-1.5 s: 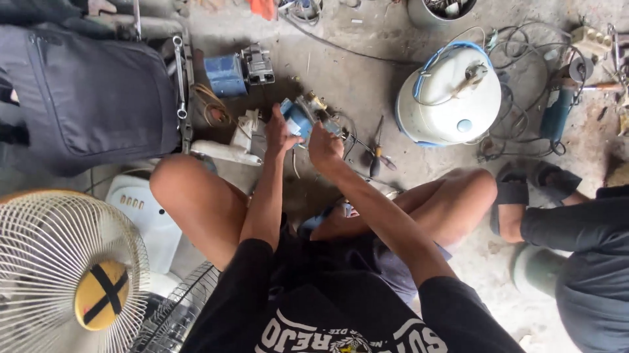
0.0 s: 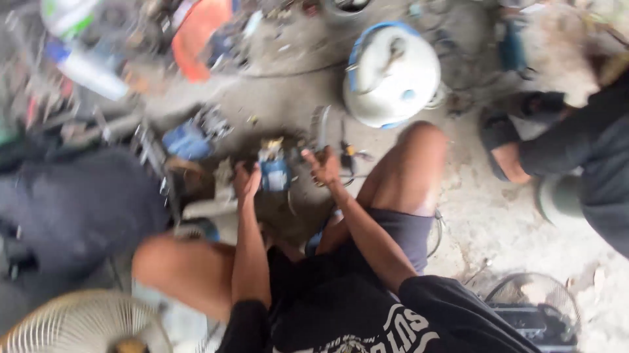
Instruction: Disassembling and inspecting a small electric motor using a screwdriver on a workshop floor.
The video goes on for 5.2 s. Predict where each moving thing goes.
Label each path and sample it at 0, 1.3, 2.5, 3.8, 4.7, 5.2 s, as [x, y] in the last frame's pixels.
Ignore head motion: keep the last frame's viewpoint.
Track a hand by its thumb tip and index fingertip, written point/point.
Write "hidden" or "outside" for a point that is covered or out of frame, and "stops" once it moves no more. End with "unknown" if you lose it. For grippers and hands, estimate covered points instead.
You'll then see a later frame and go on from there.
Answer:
blue electric pump motor with grey head: [273, 169] [306, 160] [280, 154] stops
long flat metal tool: [318, 135] [235, 141] [283, 175] [290, 169] [286, 170] [291, 177]
left hand: [260, 163]/[247, 165] [303, 173]/[310, 174] [253, 147]/[245, 138] stops
right hand: [305, 150]/[318, 155] [265, 157]/[263, 151] [293, 196]/[300, 192] [307, 189]/[309, 183] [304, 193]/[306, 182] [303, 191]/[309, 188]

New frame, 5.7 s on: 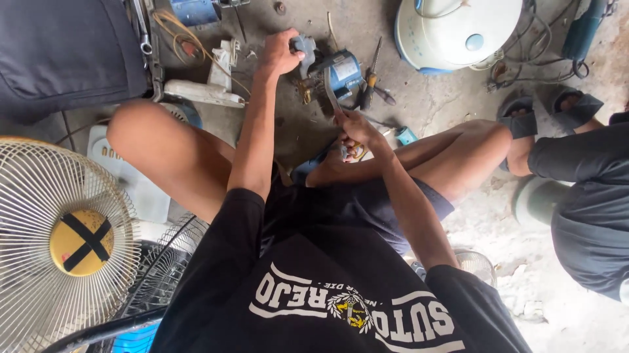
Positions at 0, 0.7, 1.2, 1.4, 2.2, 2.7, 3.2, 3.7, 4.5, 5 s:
right hand: [338, 110]/[339, 127] [353, 120]/[357, 126] [341, 112]/[347, 130] [345, 118]/[354, 121] [341, 123]/[343, 126] [347, 124]/[352, 125] [347, 118]/[353, 131] [338, 109]/[343, 130] [341, 126]/[349, 126] [345, 121]/[349, 133]

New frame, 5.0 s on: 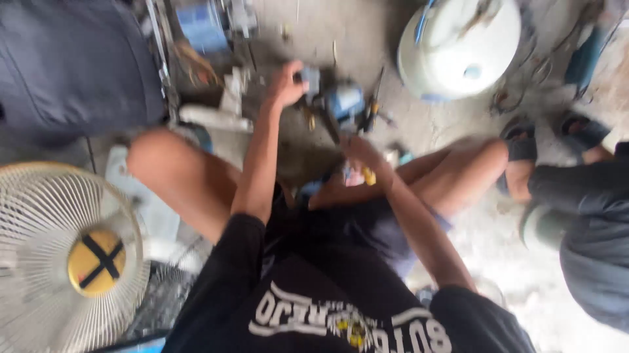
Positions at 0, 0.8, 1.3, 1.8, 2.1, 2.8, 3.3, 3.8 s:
long flat metal tool: [333, 128] [332, 126] [334, 125] [330, 123] [337, 124] [326, 117] [333, 103] [335, 108]
left hand: [304, 86]/[302, 70] [308, 88]/[304, 72] [308, 85]/[299, 67] [302, 86]/[297, 70] [299, 86]/[297, 69] [296, 82]/[293, 67] [298, 78]/[292, 62] [309, 82]/[303, 63]
right hand: [344, 144]/[348, 155] [341, 144]/[346, 148] [342, 144]/[346, 143] [333, 129]/[336, 151] [352, 148]/[350, 146] [330, 139]/[334, 134] [329, 127]/[336, 125] [332, 137]/[336, 135]

